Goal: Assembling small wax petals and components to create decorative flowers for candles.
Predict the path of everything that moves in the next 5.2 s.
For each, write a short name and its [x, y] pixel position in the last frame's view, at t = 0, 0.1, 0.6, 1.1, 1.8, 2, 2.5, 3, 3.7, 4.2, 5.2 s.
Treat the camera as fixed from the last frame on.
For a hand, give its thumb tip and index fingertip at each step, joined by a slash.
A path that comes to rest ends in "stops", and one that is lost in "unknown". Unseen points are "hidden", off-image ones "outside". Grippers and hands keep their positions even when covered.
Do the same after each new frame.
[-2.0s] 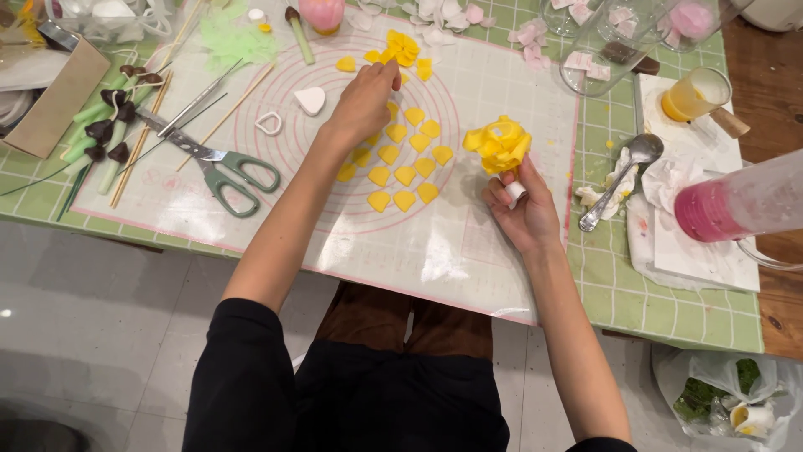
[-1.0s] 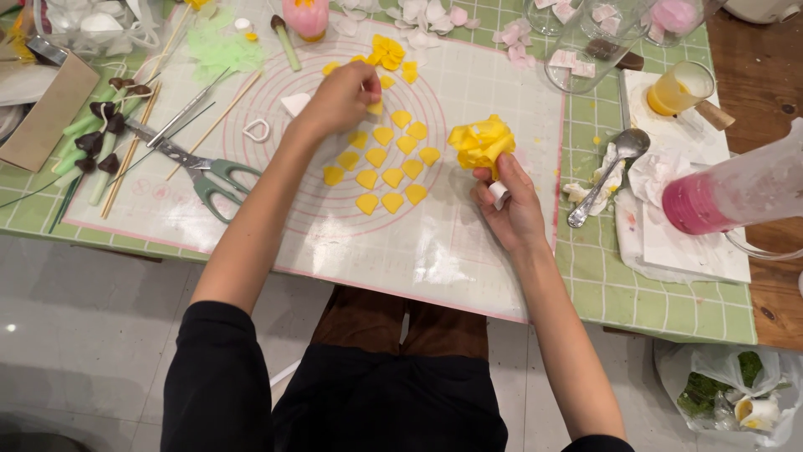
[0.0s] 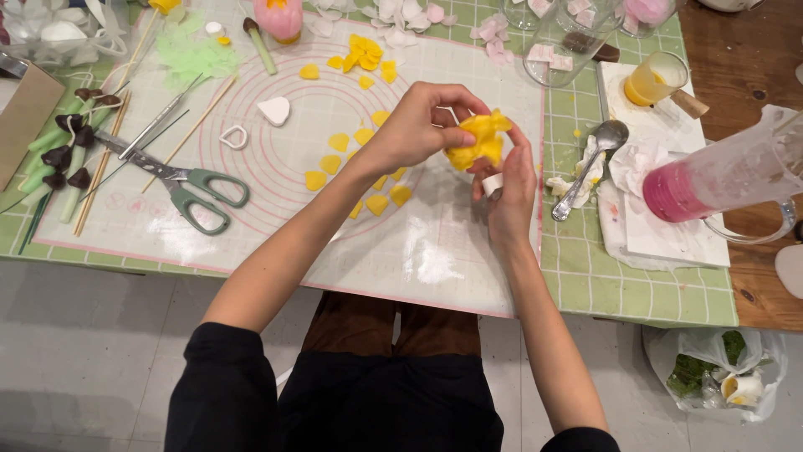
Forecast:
crumpled yellow wax sheet: [479, 141] [489, 140] [506, 143] [561, 114] [676, 75] [667, 80] [662, 74] stops
white petal cutter: [492, 185] [490, 185] [503, 186] [529, 174] [531, 168] [528, 171] [518, 173] [555, 196] [507, 191] [458, 175] [437, 195]
left hand: [467, 144]/[483, 121] [476, 140]/[492, 118] [504, 170]/[533, 111] [557, 132]/[574, 111] [679, 48]/[703, 34] [658, 60]/[667, 55] [650, 64]/[660, 60] [409, 58]/[414, 46] [350, 139]/[357, 131] [349, 131]/[361, 132] [360, 135]/[360, 128]
right hand: [521, 148]/[502, 125] [525, 146]/[479, 144] [524, 144]/[501, 136] [584, 150]/[547, 125] [552, 144]/[531, 138] [550, 149]/[524, 133] [545, 151]/[533, 159] [580, 170]/[577, 173] [534, 178]/[511, 155] [481, 157]/[454, 160] [456, 175]/[428, 180]

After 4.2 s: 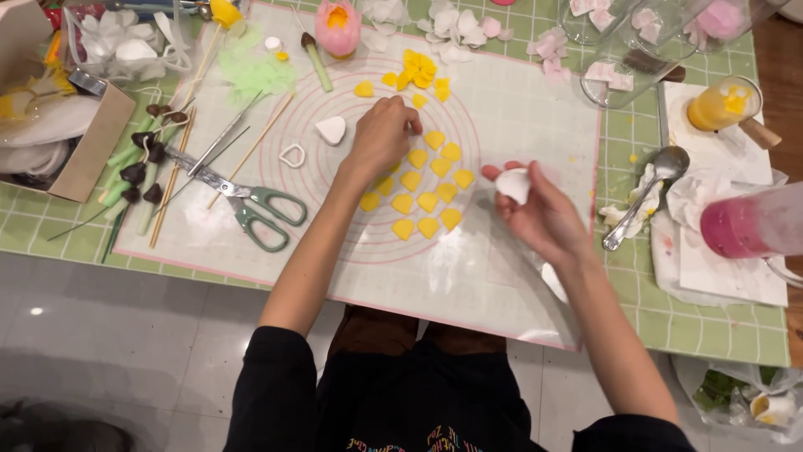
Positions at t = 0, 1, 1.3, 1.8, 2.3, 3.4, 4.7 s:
white petal cutter: [513, 185] [490, 202] [486, 200] [495, 194] [483, 206] [475, 197] [457, 249]
thin metal tweezers: [223, 136] [223, 136] [223, 136] [223, 136] [223, 136] [234, 108] hidden
left hand: [401, 135]/[413, 136] [412, 140]/[413, 134] [574, 85]/[568, 81] [494, 102]/[497, 100] [419, 130]/[430, 124] [248, 141]/[240, 139] [401, 159]/[398, 150]
right hand: [538, 167]/[509, 169] [509, 183]/[481, 187] [508, 182]/[482, 185] [517, 179]/[486, 179] [500, 185]/[464, 194] [492, 177]/[464, 184] [450, 233]/[439, 257]

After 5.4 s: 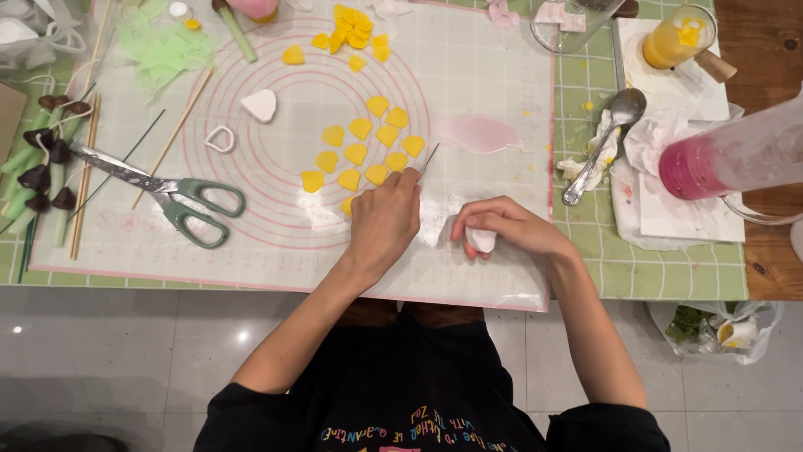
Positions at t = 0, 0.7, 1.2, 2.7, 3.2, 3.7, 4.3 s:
thin metal tweezers: [428, 161] [432, 154] [424, 157] [427, 147] [425, 149] [424, 146] [439, 143]
left hand: [416, 189]/[413, 183] [412, 193]/[418, 181] [408, 192]/[411, 182] [409, 192]/[414, 171] [407, 190]/[411, 184] [405, 190]/[407, 183] [428, 177]/[429, 164]
right hand: [469, 220]/[458, 241] [487, 215]/[472, 235] stops

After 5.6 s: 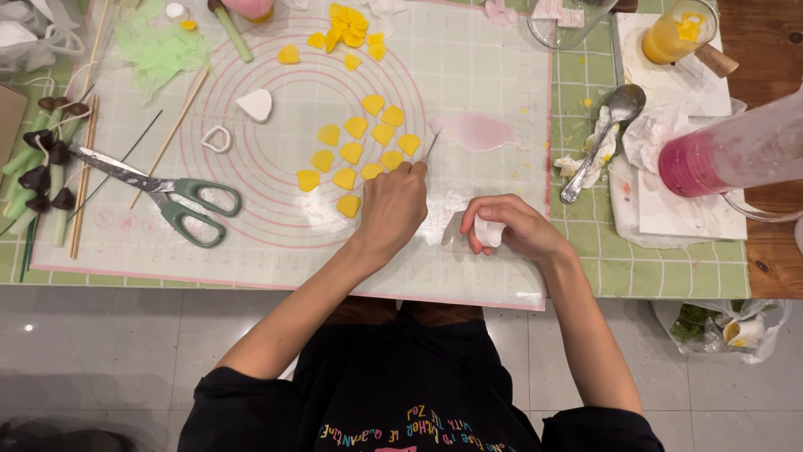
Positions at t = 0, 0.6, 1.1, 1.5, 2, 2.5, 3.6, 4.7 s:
thin metal tweezers: [432, 148] [432, 157] [434, 152] [425, 152] [433, 153] [431, 148] [421, 134] [446, 135]
pale pink wax scrap: hidden hidden [438, 127] [438, 127] [436, 127] [434, 126] [437, 128] [462, 130]
left hand: [408, 189]/[412, 185] [412, 192]/[419, 177] [415, 191]/[419, 187] [411, 189]/[415, 180] [415, 193]/[421, 171] [416, 186]/[420, 170] [403, 176]/[407, 168] [426, 173]/[433, 155]

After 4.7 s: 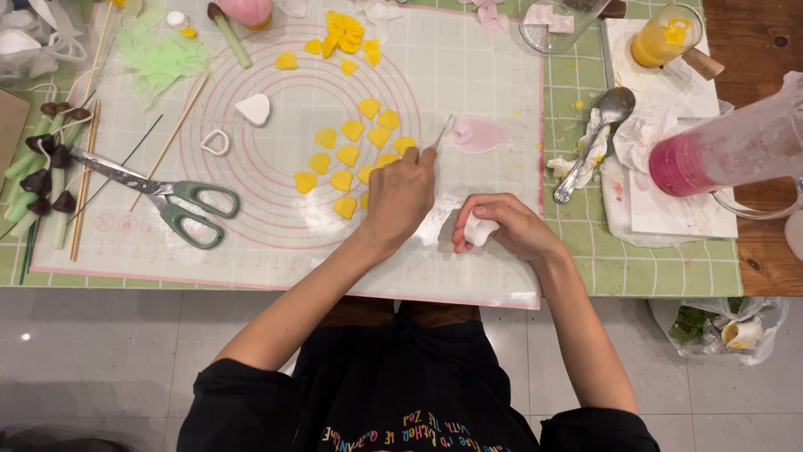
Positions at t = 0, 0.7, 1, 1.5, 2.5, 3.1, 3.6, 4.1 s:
white petal cutter: [478, 230] [515, 158] hidden hidden [485, 134] [521, 118] [609, 107] outside
thin metal tweezers: [442, 134] [446, 147] [448, 147] [433, 146] [427, 133] [427, 128] [427, 121] [431, 117]
pale pink wax scrap: [458, 129] [460, 129] hidden hidden [461, 132] [493, 115] [570, 98] outside
left hand: [423, 172]/[429, 155] [432, 170]/[433, 158] [432, 168]/[437, 157] [406, 156]/[412, 149] [408, 148]/[412, 141] [407, 145]/[410, 139] [407, 138]/[412, 130] [410, 133]/[413, 122]
right hand: [477, 213]/[462, 228] [488, 163]/[480, 136] [463, 148]/[449, 136] [462, 145]/[452, 141] [464, 141]/[468, 136] [494, 114]/[501, 112] [565, 105]/[569, 94] outside

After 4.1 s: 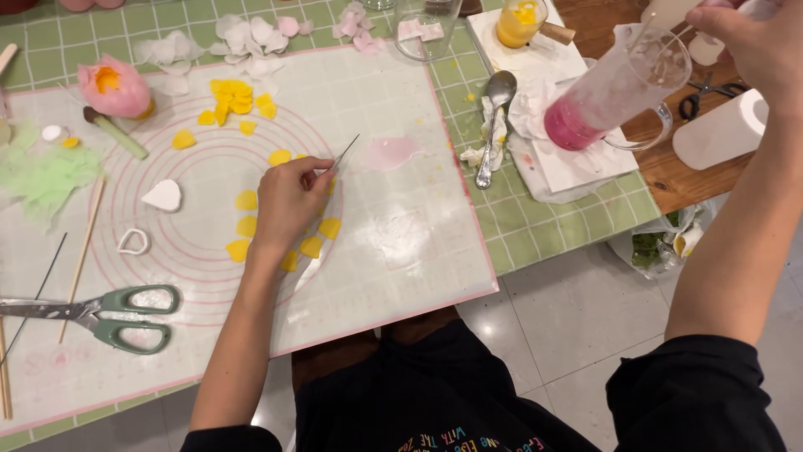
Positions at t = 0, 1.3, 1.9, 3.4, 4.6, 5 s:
white petal cutter: [757, 10] [483, 130] [424, 216] [424, 217] [384, 180] [403, 165]
thin metal tweezers: [344, 153] [331, 188] [330, 197] [347, 195] [353, 194] [355, 186]
pale pink wax scrap: hidden hidden [350, 171] [350, 173] [362, 168] [380, 162]
left hand: [329, 175]/[328, 164] [312, 204]/[308, 202] [323, 232]/[319, 234] [339, 236]/[342, 231] [343, 229]/[345, 232] [353, 216]/[349, 222]
right hand: [709, 21]/[709, 17] [461, 134]/[455, 123] [392, 237]/[417, 221] [391, 236]/[415, 226] [362, 184]/[374, 173] [380, 165]/[387, 162]

